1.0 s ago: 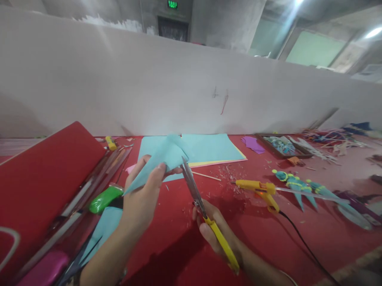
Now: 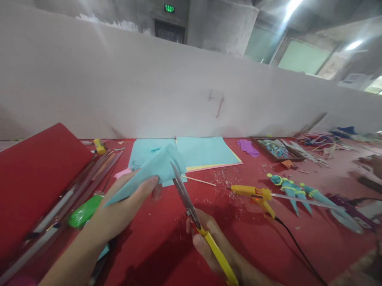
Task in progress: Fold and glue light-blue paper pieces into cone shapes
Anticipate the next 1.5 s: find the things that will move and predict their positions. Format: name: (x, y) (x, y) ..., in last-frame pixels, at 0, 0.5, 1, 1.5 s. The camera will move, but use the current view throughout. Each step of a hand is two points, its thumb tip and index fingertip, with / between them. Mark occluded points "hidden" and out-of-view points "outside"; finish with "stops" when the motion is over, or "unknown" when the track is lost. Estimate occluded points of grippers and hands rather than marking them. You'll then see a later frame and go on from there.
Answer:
left hand: (158, 178)/(149, 198) (163, 175)/(155, 199) (164, 177)/(158, 199) (163, 176)/(159, 201)

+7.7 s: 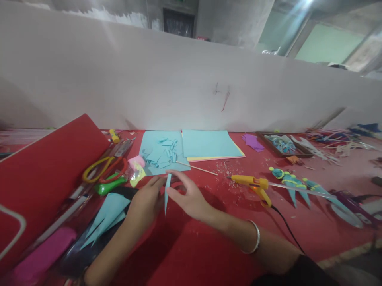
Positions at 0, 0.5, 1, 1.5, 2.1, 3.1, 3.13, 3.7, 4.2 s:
light-blue paper triangles: (167, 191) (182, 193) (181, 198) (178, 199) (182, 201) (188, 201) (188, 201) (188, 198) (187, 197)
left hand: (161, 192)/(169, 185) (186, 211)/(189, 202) (184, 211)/(185, 210) (182, 211)/(184, 208) (177, 211)/(176, 207) (171, 208)/(163, 216) (171, 208)/(163, 217) (168, 200)/(163, 213) (167, 199)/(162, 213)
right hand: (166, 190)/(165, 172) (180, 203)/(174, 182) (188, 198)/(179, 181) (190, 200)/(182, 182) (192, 206)/(187, 208) (184, 218)/(178, 207) (184, 221)/(177, 211) (184, 205)/(188, 212) (184, 204)/(189, 212)

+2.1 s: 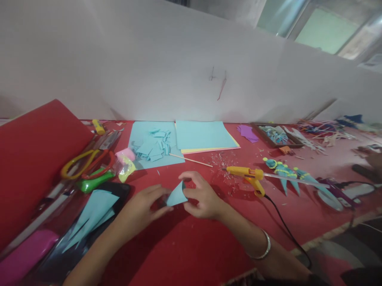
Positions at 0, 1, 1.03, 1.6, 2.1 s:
left hand: (170, 206)/(170, 202) (163, 203)/(156, 212) (163, 203)/(155, 213) (160, 196)/(156, 210) (159, 195)/(154, 210)
right hand: (186, 201)/(181, 203) (178, 214)/(171, 203) (178, 216)/(171, 206) (178, 200)/(182, 207) (177, 199)/(183, 207)

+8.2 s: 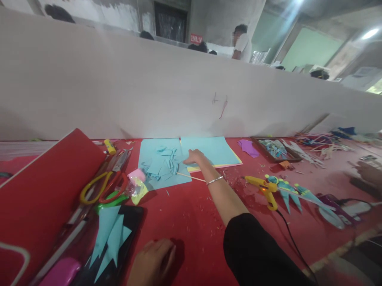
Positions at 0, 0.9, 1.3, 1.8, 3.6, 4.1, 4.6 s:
large light-blue paper sheet: (208, 151) (209, 151) (210, 152) (211, 152) (212, 170) (206, 195) (210, 202)
left hand: (173, 246)/(169, 261) (173, 246)/(169, 261) (174, 245)/(171, 259) (174, 245)/(171, 259) (169, 216)/(171, 212) (167, 220)/(169, 218) unknown
right hand: (186, 159)/(189, 155) (185, 164)/(190, 156) (183, 167)/(190, 154) (184, 166)/(191, 156) (192, 168)/(194, 175) (183, 256)/(178, 232) (184, 274)/(182, 234)

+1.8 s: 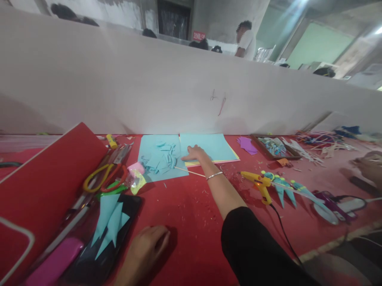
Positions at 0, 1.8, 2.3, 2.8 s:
large light-blue paper sheet: (207, 148) (204, 162) (195, 182) (196, 186)
left hand: (169, 232)/(166, 245) (164, 205)/(167, 203) (162, 208)/(164, 208) unknown
right hand: (181, 161)/(189, 152) (187, 161)/(189, 168) (172, 236)/(171, 217) (173, 250)/(174, 219)

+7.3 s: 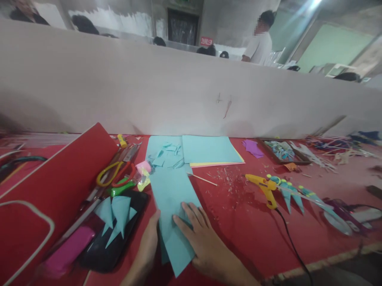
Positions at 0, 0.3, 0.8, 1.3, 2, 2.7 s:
large light-blue paper sheet: (176, 214) (171, 196) (183, 194) (184, 203) stops
left hand: (166, 208)/(170, 212) (173, 212)/(170, 219) (181, 222)/(182, 213) (181, 226)/(182, 222) (181, 230)/(182, 222) (180, 207)/(178, 205)
right hand: (187, 255)/(172, 218) (192, 242)/(195, 185) (194, 204)/(194, 196) (195, 201)/(195, 202) (196, 198)/(195, 202) (196, 201)/(195, 202)

